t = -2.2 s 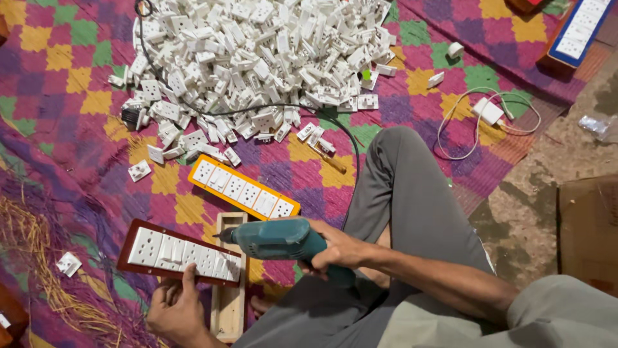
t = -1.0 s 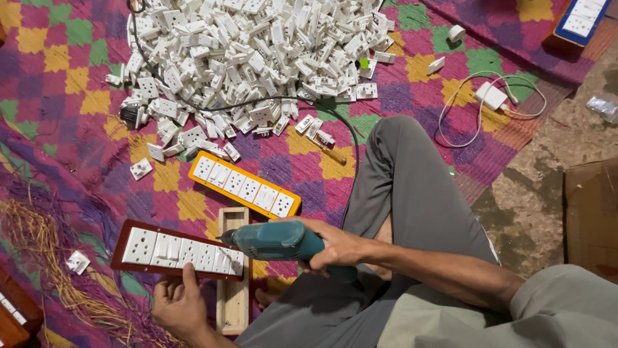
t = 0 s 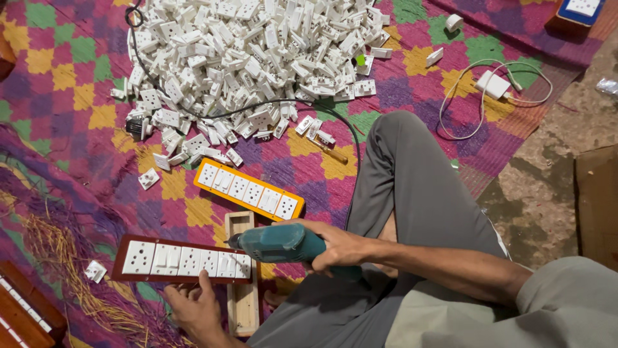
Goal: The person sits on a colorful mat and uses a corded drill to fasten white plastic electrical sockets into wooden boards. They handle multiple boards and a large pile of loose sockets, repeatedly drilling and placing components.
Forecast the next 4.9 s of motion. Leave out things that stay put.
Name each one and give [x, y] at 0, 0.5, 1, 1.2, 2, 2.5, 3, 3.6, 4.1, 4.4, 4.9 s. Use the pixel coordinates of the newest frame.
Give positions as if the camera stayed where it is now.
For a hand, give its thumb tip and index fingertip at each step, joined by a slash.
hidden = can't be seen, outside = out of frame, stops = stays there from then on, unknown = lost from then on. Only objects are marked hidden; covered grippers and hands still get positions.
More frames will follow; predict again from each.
left hand: [204, 274]/[183, 284] [203, 274]/[183, 281] [203, 275]/[185, 287] [203, 273]/[191, 285] [204, 275]/[201, 287] [209, 275]/[199, 289] [210, 274]/[199, 284] [209, 273]/[197, 280] [211, 273]/[198, 277] [212, 273]/[197, 281] [209, 273]/[197, 284]

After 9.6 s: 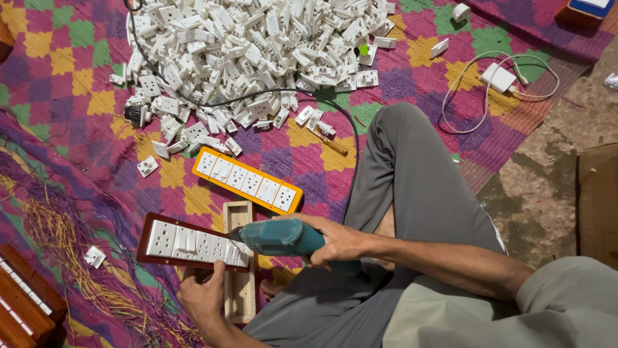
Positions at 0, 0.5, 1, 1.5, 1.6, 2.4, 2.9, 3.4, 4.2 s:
teal corded drill: [281, 238] [281, 239] [282, 238] [284, 239] [283, 241] [257, 248] [261, 248] [258, 256] [276, 263]
dark red switchboard with white sockets: [194, 245] [194, 246] [196, 244] [200, 246] [200, 248] [187, 235] [191, 233] [175, 231] [191, 243]
left hand: [219, 261]/[202, 273] [219, 262]/[203, 275] [220, 262]/[204, 274] [223, 262]/[208, 275] [224, 264]/[211, 276] [199, 256]/[190, 261] [205, 256]/[195, 262] [206, 257]/[196, 252] [217, 269]/[210, 274]
right hand: [318, 263]/[272, 222] [317, 263]/[273, 221] [319, 263]/[274, 221] [320, 264]/[276, 222] [320, 264]/[276, 222] [303, 271]/[257, 230] [308, 270]/[259, 231] [292, 283]/[254, 234] [313, 289]/[268, 242]

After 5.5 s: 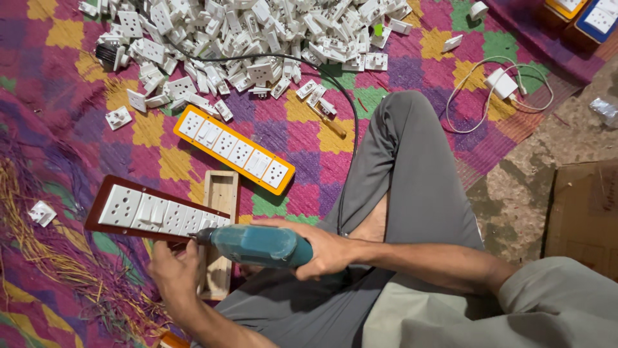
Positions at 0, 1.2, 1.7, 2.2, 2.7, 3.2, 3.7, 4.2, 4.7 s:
teal corded drill: [261, 246] [270, 256] [263, 248] [263, 244] stops
dark red switchboard with white sockets: [158, 214] [158, 211] [151, 211] [147, 212] [150, 214] [141, 219] stops
left hand: [191, 240]/[177, 237] [196, 234]/[175, 232] [188, 242]/[166, 234] [186, 242]/[159, 236] [188, 244]/[167, 240] [189, 241]/[148, 235] [189, 238]/[147, 233] [196, 240]/[150, 242] [200, 240]/[155, 244]
right hand: [301, 278]/[256, 222] [307, 287]/[263, 234] [304, 279]/[262, 229] [305, 274]/[259, 224] [304, 272]/[258, 223] [307, 267]/[259, 220] stops

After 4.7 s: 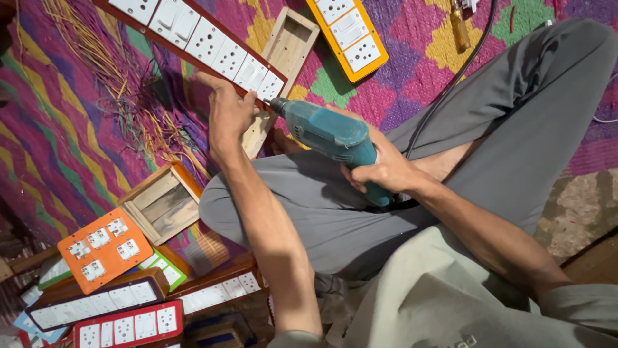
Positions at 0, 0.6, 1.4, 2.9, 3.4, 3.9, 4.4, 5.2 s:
teal corded drill: [326, 133] [327, 132] [359, 146] [355, 114] [364, 109] [372, 83] stops
dark red switchboard with white sockets: [193, 34] [193, 38] [225, 72] [211, 57] [217, 52] [214, 63] [216, 70] [214, 71]
left hand: [246, 94]/[198, 74] [250, 95]/[197, 78] [251, 103]/[212, 81] [206, 56]/[169, 24] [215, 44]/[210, 36] [208, 52]/[201, 42] [204, 60]/[191, 45] [204, 61]/[191, 46]
right hand: [357, 179]/[329, 110] [354, 176]/[331, 109] [382, 195]/[360, 128] [385, 190]/[368, 176] [404, 171]/[362, 121] [416, 115]/[395, 117] [416, 120]/[388, 120] [417, 120]/[380, 112]

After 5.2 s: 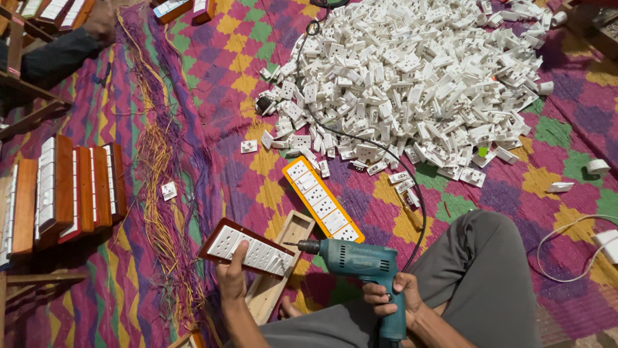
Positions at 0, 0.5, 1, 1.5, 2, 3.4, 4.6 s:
teal corded drill: [358, 260] [359, 260] [358, 260] [357, 260] [358, 261] [336, 249] [325, 252]
dark red switchboard with white sockets: [249, 250] [249, 250] [249, 251] [247, 252] [247, 253] [247, 244] [251, 235]
left hand: [244, 245]/[238, 236] [244, 245]/[239, 235] [244, 245]/[238, 236] [244, 246]/[239, 238] [244, 247]/[239, 240] [252, 238]/[247, 231] [256, 230]/[254, 222]
right hand: [399, 286]/[368, 279] [399, 285]/[368, 279] [398, 285]/[363, 276] [396, 286]/[362, 277] [396, 286]/[360, 276] [373, 299]/[343, 270] [357, 301]/[329, 271]

